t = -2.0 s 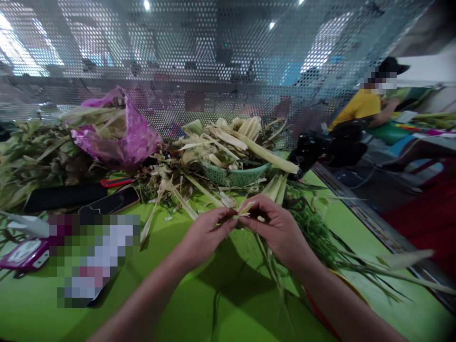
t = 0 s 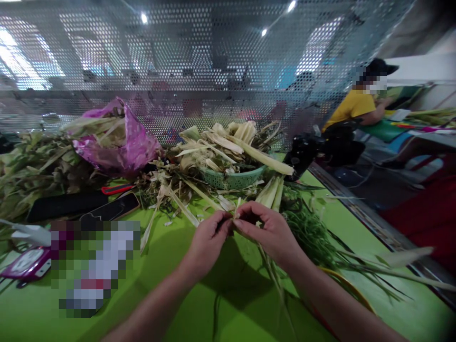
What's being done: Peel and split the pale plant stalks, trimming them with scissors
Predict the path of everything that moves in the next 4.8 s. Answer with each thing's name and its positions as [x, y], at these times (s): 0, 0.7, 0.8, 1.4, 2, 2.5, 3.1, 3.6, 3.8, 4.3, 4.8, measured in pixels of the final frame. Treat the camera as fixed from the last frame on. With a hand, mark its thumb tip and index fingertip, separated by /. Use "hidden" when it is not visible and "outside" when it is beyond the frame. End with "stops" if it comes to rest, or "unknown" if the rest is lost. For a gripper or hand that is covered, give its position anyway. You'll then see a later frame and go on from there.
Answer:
tied bunch of pale husk strips: [239, 222] [239, 223] [239, 224] [235, 228] [243, 263] hidden hidden [237, 266] stops
pale tapered husk strip: [203, 196] [203, 196] [203, 196] [203, 196] [203, 196] [203, 196] [203, 196] [219, 200] [223, 195] [215, 198] [218, 199]
left hand: [232, 221]/[236, 225] [234, 224]/[239, 223] [231, 224]/[236, 224] [232, 229]/[236, 229] [245, 267]/[243, 254] [254, 275]/[257, 265] [241, 248]/[241, 249] [182, 197]/[182, 182] [180, 196]/[172, 177] [235, 217]/[236, 214] [229, 214]/[231, 209]
right hand: [238, 220]/[237, 219] [239, 218]/[243, 223] [236, 219]/[243, 222] [234, 219]/[239, 226] [205, 223]/[202, 223] [194, 218]/[195, 222] [188, 216]/[192, 216] [228, 211]/[232, 208] [238, 212]/[240, 209] [237, 222]/[239, 220] [233, 232]/[238, 230]

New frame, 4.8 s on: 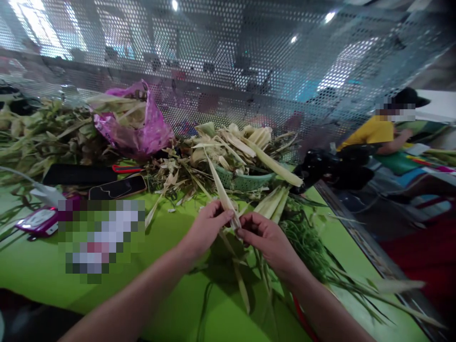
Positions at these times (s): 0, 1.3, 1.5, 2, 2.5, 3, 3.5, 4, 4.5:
scissors with red and yellow handles: [301, 308] [301, 308] [301, 308] [336, 301] [301, 284] [267, 267] [292, 286] stops
pale tapered husk strip: [224, 196] [233, 194] [235, 196] [237, 197] [243, 202] [234, 207] [237, 223] [233, 203] [220, 190]
left hand: [235, 210]/[237, 207] [222, 204]/[222, 207] [222, 204]/[221, 209] [223, 204]/[221, 210] [231, 209]/[225, 216] [232, 212]/[228, 218] [228, 221]/[238, 204] [213, 197]/[213, 183] [232, 211]/[234, 213]
right hand: [236, 228]/[240, 228] [311, 286]/[300, 267] [327, 324]/[306, 282] [336, 304]/[322, 260] unknown

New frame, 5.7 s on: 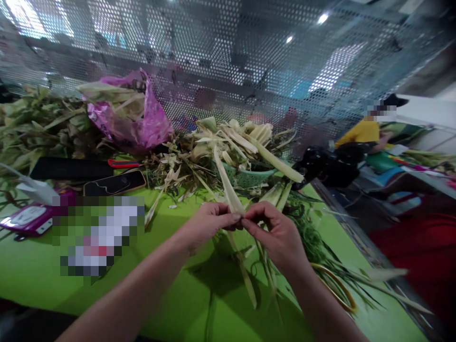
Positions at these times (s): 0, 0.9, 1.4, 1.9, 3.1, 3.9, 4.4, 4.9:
pale tapered husk strip: [230, 193] [230, 196] [235, 193] [235, 194] [237, 194] [236, 194] [243, 194] [236, 197]
left hand: [247, 218]/[246, 220] [245, 219]/[243, 224] [245, 220]/[245, 226] [242, 218]/[246, 224] [241, 218]/[242, 219] [238, 215]/[237, 220] [243, 216]/[239, 219] [238, 216]/[235, 218]

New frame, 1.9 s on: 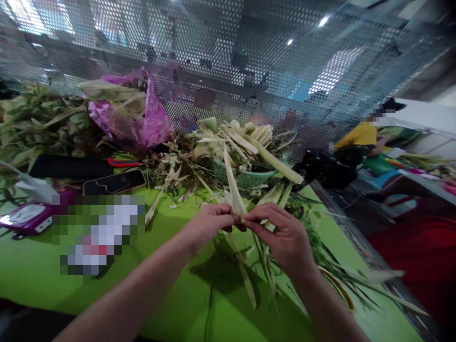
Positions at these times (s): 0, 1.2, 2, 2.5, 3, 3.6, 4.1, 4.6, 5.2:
pale tapered husk strip: [236, 195] [237, 194] [237, 195] [243, 195] [237, 198] [239, 197] [243, 199] [240, 199] [243, 201]
left hand: [243, 219]/[247, 225] [242, 218]/[243, 220] [239, 216]/[238, 221] [244, 216]/[240, 220] [239, 216]/[235, 219] [241, 214]/[237, 222] [240, 218]/[236, 218] [238, 216]/[234, 220] [244, 218]/[241, 221]

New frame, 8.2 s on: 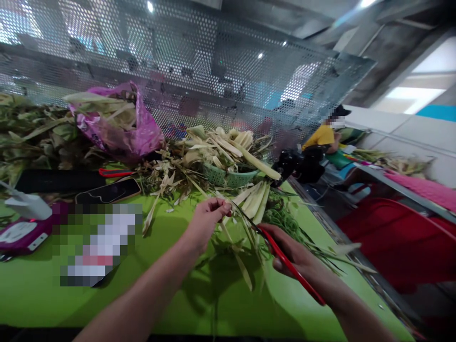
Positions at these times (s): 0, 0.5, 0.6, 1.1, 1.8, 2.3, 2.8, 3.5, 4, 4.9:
scissors with red and yellow handles: [274, 247] [270, 244] [269, 243] [293, 248] [304, 255] stops
tied bunch of pale husk strips: [234, 249] [234, 249] [234, 249] [234, 249] [234, 249] [233, 245] [236, 218] [242, 211] stops
pale tapered husk strip: [228, 204] [230, 208] [230, 208] [230, 207] [230, 205] [260, 200] [267, 198] [250, 205] [249, 206] hidden
left hand: [235, 204]/[230, 211] [237, 205]/[233, 212] [237, 205]/[233, 211] [234, 204]/[232, 210] [233, 203]/[230, 208] [227, 238]/[223, 239] [233, 229]/[235, 226] [245, 220]/[236, 208] [243, 220]/[237, 209] [247, 220]/[244, 208]

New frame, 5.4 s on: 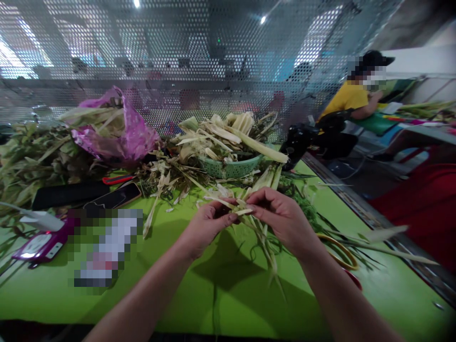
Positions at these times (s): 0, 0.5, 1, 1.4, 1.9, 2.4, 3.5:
left hand: [241, 215]/[239, 203] [240, 214]/[237, 204] [239, 212]/[236, 208] [237, 209]/[233, 207] [240, 210]/[233, 206] [245, 217]/[232, 212] [235, 206]/[233, 206]
right hand: [248, 206]/[249, 206] [245, 208]/[247, 209] [242, 211]/[243, 211] [239, 212]/[243, 205] [240, 205]/[243, 210] [240, 205]/[245, 209] [239, 207]/[240, 206]

